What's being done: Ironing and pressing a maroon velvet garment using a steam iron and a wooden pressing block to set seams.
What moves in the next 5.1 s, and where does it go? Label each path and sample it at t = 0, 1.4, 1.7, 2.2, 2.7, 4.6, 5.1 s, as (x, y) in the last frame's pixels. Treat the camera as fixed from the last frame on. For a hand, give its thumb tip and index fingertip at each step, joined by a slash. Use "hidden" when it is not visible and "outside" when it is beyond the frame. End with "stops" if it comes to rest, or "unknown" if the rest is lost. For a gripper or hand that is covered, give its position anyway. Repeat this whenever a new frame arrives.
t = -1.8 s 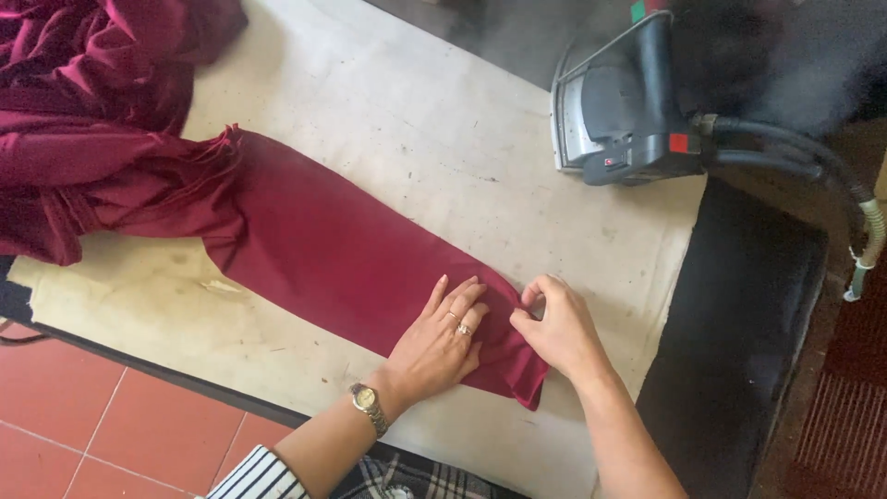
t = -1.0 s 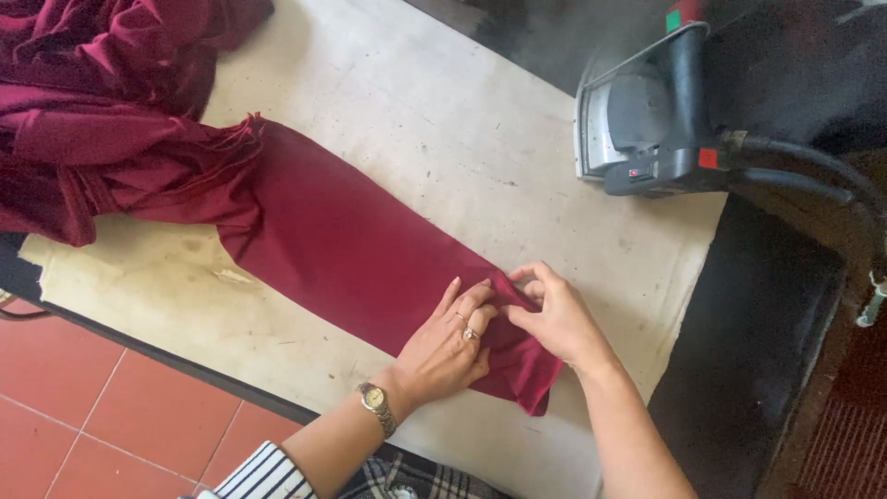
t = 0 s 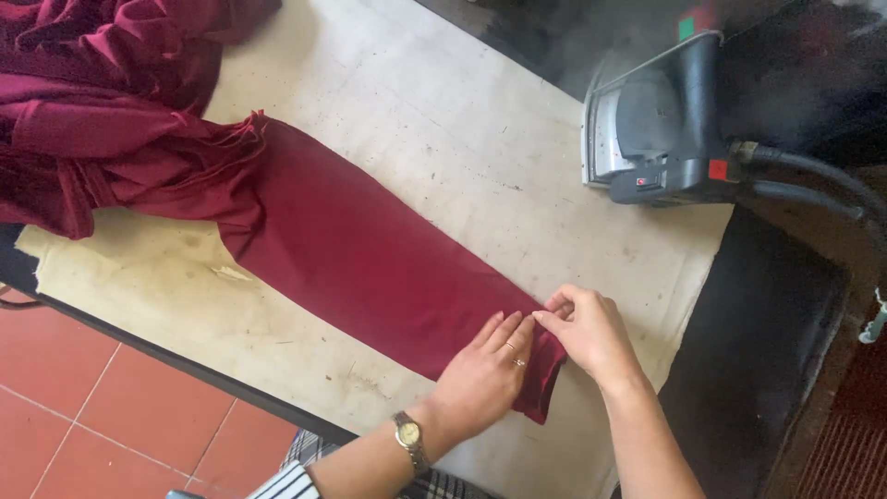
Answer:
maroon velvet garment: (283, 205) (272, 204) (271, 208) (268, 216) (272, 218) (113, 135) (242, 168)
steam iron with red knob: (660, 136) (541, 214) (510, 258) (576, 266) (577, 267) (635, 137) (635, 137)
left hand: (516, 370)/(530, 332) (560, 376)/(550, 345) (566, 378)/(553, 360) (587, 395)/(569, 389) (393, 372)/(383, 388) (30, 64)/(36, 43) (93, 134)/(114, 110)
right hand: (536, 315)/(546, 318) (510, 192)/(551, 209) (460, 301)/(484, 261) (562, 326)/(595, 282) (560, 320)/(587, 275) unknown

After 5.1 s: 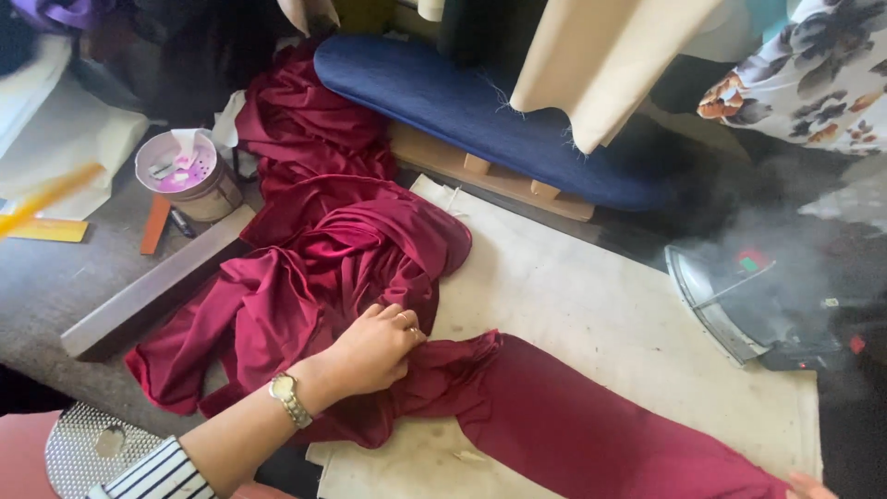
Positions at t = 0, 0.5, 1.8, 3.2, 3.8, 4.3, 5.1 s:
maroon velvet garment: (395, 347) (351, 331) (389, 316) (398, 361) (438, 361) (487, 288) (447, 397)
left hand: (406, 364)/(414, 344) (349, 384)/(370, 402) (622, 318)/(630, 331) (188, 285)/(218, 269) (458, 369)/(487, 335) (435, 171)/(460, 163) (431, 303)/(430, 290)
right hand: outside/(821, 466) (563, 464)/(545, 457) (571, 329)/(574, 286) outside outside outside (703, 436)/(702, 435)

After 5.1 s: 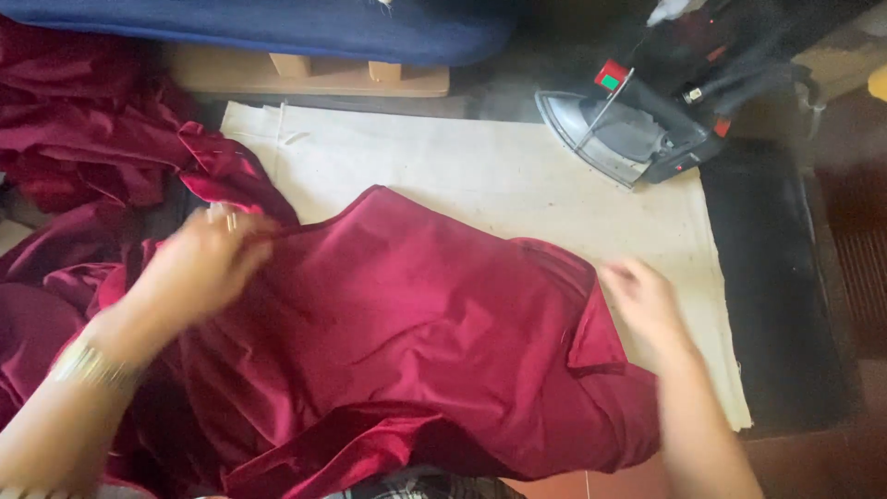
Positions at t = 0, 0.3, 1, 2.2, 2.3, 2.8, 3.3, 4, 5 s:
maroon velvet garment: (360, 340) (362, 334) (354, 399) (376, 415) (390, 381) (416, 333) (424, 333) (396, 340) (431, 336)
left hand: (272, 260)/(270, 245) (303, 262)/(294, 236) (377, 342)/(359, 329) (166, 365)/(193, 350) (137, 298)/(145, 302) (306, 257)/(280, 216) (285, 376)/(274, 341) (183, 405)/(177, 372) (355, 364)/(370, 331)
right hand: (604, 277)/(604, 276) (568, 263)/(572, 253) (603, 333)/(609, 322) (852, 339)/(859, 333) (814, 315)/(822, 308) (689, 277)/(687, 279) (680, 363)/(676, 368) (702, 360)/(693, 359) (674, 337)/(675, 347)

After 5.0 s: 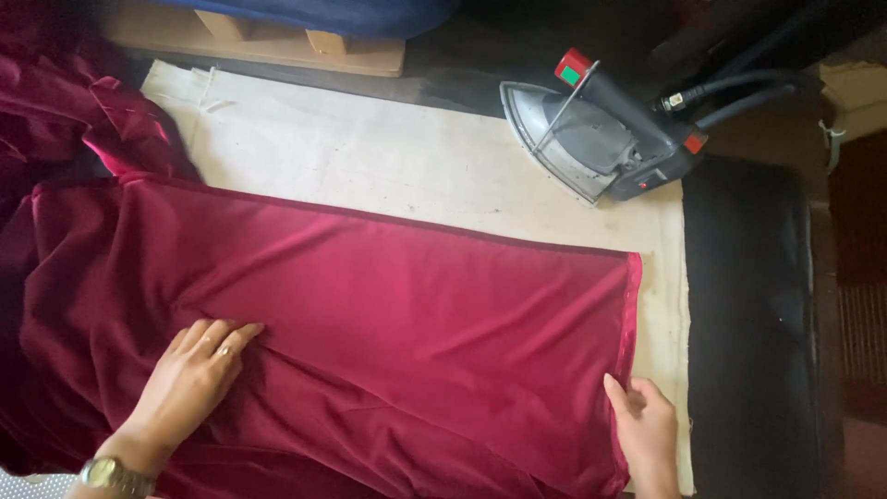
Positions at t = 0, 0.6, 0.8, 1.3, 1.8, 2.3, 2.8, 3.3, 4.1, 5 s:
maroon velvet garment: (326, 340) (325, 350) (325, 341) (342, 334) (346, 331) (350, 330) (350, 331) (346, 333) (351, 340) (340, 338)
steam iron with red knob: (593, 139) (593, 139) (593, 139) (593, 139) (593, 139) (593, 139) (593, 139) (593, 139) (594, 136) (683, 291)
left hand: (239, 357)/(262, 324) (237, 361)/(257, 327) (252, 234)/(258, 219) (276, 236)/(265, 227) (272, 208)/(261, 208) (277, 214)/(260, 215) (278, 214)/(263, 211) (275, 212)/(263, 195) (536, 448)/(533, 421) (323, 240)/(306, 220)
right hand: (609, 380)/(612, 391) (645, 369)/(647, 372) (658, 284)/(661, 283) (628, 267)/(639, 266) (629, 266)/(635, 266) (609, 285)/(634, 253) (640, 272)/(644, 271) (636, 267)/(647, 268) (585, 90)/(591, 112) (683, 296)/(693, 284)

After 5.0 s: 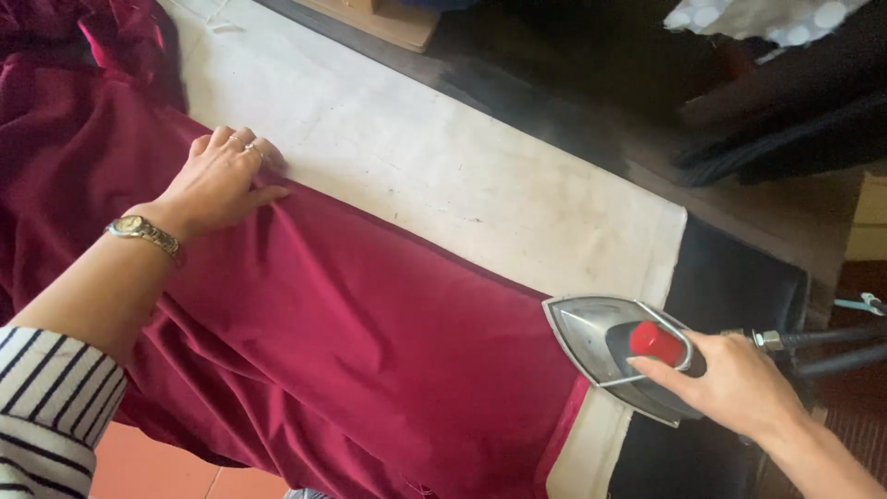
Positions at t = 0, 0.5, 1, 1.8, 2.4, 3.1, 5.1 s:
maroon velvet garment: (277, 298) (275, 303) (273, 290) (254, 295) (278, 285) (253, 276) (273, 299)
steam iron with red knob: (644, 358) (594, 327) (510, 283) (359, 206) (618, 341) (627, 353) (492, 250)
left hand: (289, 194)/(279, 168) (271, 178)/(259, 170) (252, 153)/(231, 152) (191, 136)/(209, 123) (197, 159)/(226, 142) (135, 196)/(152, 165) outside
right hand: (634, 364)/(651, 355) (579, 331)/(603, 340) (474, 277)/(526, 302) (263, 175)/(347, 191) (595, 340)/(630, 363) (619, 353)/(648, 378) (448, 212)/(491, 245)

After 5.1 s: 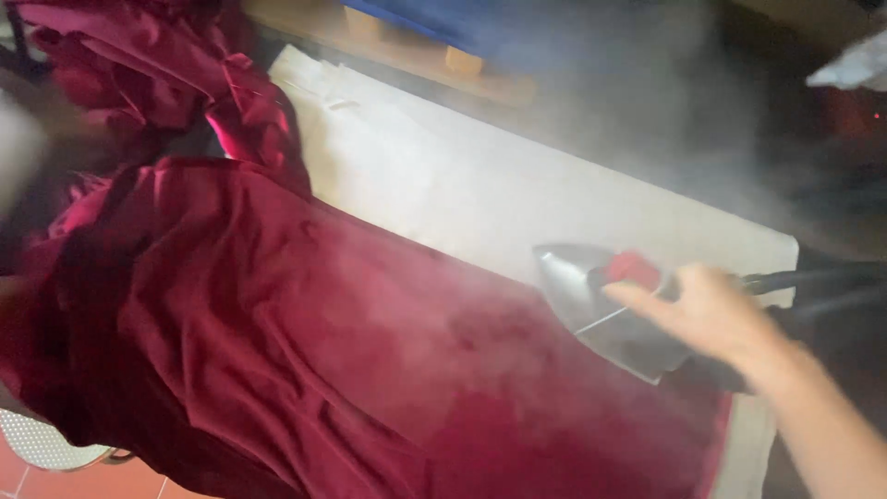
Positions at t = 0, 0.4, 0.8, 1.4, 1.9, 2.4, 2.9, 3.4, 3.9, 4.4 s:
maroon velvet garment: (333, 340) (333, 340) (333, 340) (333, 340) (333, 340) (333, 340) (333, 340) (359, 341) (357, 353) (343, 347)
steam iron with red knob: (631, 312) (785, 283) (785, 279) (768, 279) (775, 285) (770, 281) (785, 284) stops
wooden pressing block: (28, 146) (526, 290) (548, 295) (646, 326) (575, 283) (646, 325) (487, 174) (466, 162) stops
left hand: (76, 297)/(72, 325) (501, 308)/(543, 268) (553, 323)/(573, 276) (627, 352)/(648, 302) (586, 326)/(585, 251) (651, 360)/(658, 302) (499, 211)/(506, 162) (379, 255)/(388, 236) (393, 268)/(400, 268) (382, 278)/(394, 280)
right hand: (610, 289)/(658, 321) (790, 239)/(842, 294) (795, 236)/(875, 289) (802, 244)/(842, 262) (799, 241)/(853, 291) (797, 238)/(828, 275) (815, 419)/(819, 412) (726, 408)/(723, 422) (753, 472)/(757, 453) (733, 483)/(734, 468)

